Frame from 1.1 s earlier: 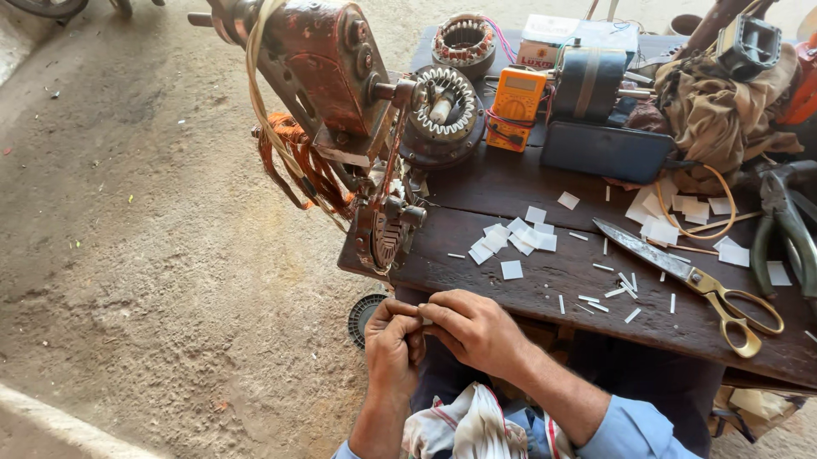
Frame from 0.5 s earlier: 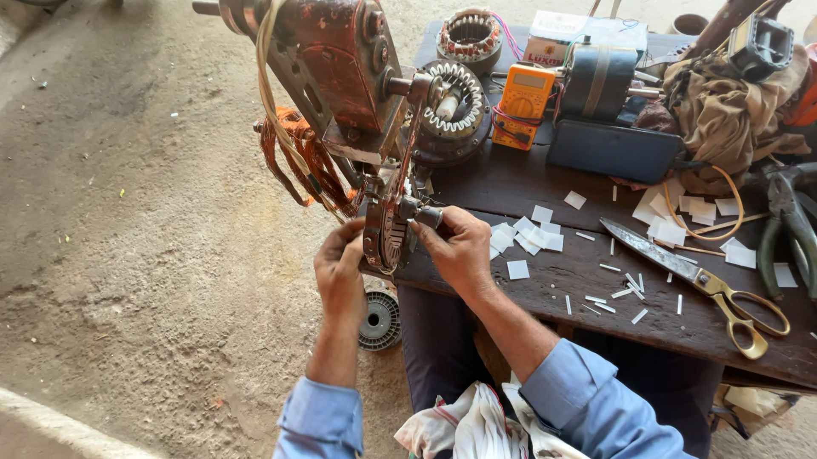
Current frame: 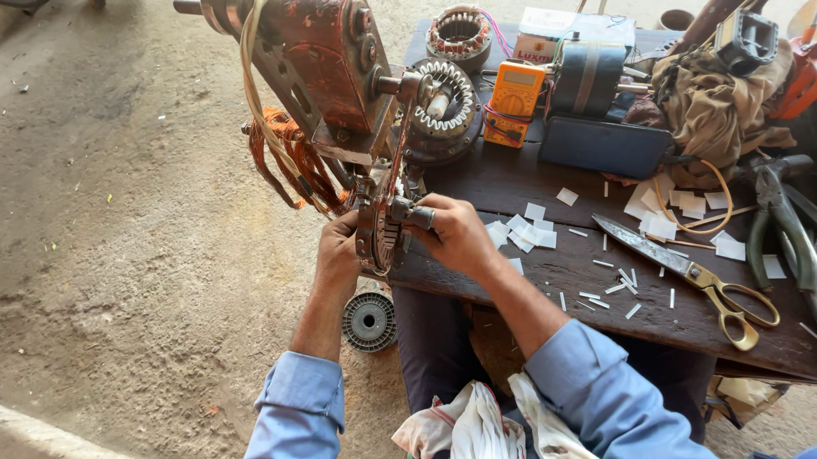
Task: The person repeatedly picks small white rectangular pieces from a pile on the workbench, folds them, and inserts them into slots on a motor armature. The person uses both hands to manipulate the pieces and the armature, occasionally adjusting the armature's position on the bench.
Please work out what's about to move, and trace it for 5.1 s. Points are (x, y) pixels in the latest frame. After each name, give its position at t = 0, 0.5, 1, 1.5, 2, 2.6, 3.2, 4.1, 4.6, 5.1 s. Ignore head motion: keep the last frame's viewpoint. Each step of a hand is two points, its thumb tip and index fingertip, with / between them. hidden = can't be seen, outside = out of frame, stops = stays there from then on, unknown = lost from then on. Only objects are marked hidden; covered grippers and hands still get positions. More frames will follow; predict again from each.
small white paper square: (516, 266) (516, 266) (516, 266) (516, 266) (516, 266) (519, 298) (518, 308) (529, 322) (531, 327) (523, 331)
left hand: (379, 219)/(389, 214) (376, 212)/(389, 211) (381, 210)/(389, 210) (387, 217)/(390, 211) (350, 255)/(351, 252) (483, 326)/(479, 314) (526, 310)/(527, 302) (547, 326)/(545, 318) (551, 331)/(546, 322) (547, 345)/(541, 343)
right hand: (401, 228)/(402, 214) (403, 228)/(408, 216) (419, 257)/(407, 220) (408, 257)/(405, 217) (508, 276)/(518, 248) (527, 316)/(527, 301) (540, 335)/(533, 310) (551, 328)/(540, 315) (552, 333)/(549, 322) (549, 348)/(548, 337)

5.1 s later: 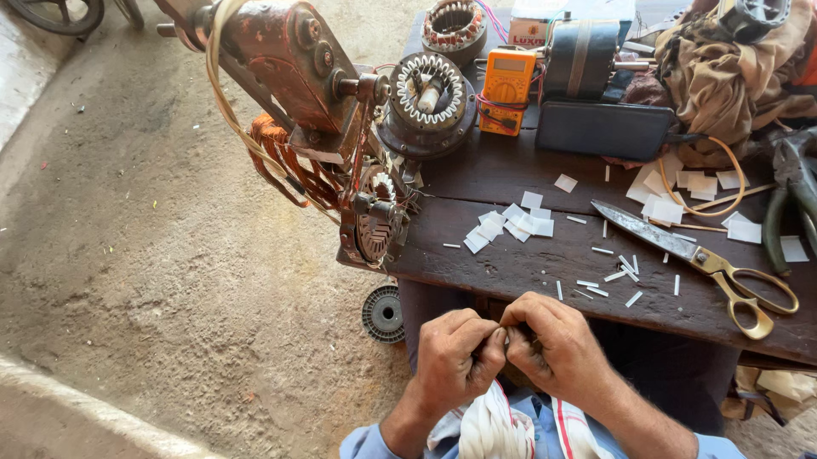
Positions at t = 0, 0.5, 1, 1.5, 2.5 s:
small white paper square: (499, 318) (488, 323) (489, 322) (490, 321) (473, 310)
left hand: (502, 331)/(496, 329) (481, 320)/(482, 319) (495, 343)/(492, 332) (487, 322)/(484, 324) (463, 312)/(467, 309)
right hand: (511, 334)/(510, 324) (509, 318)/(498, 303) (498, 333)/(493, 324) (505, 325)/(501, 319) (482, 315)/(476, 308)

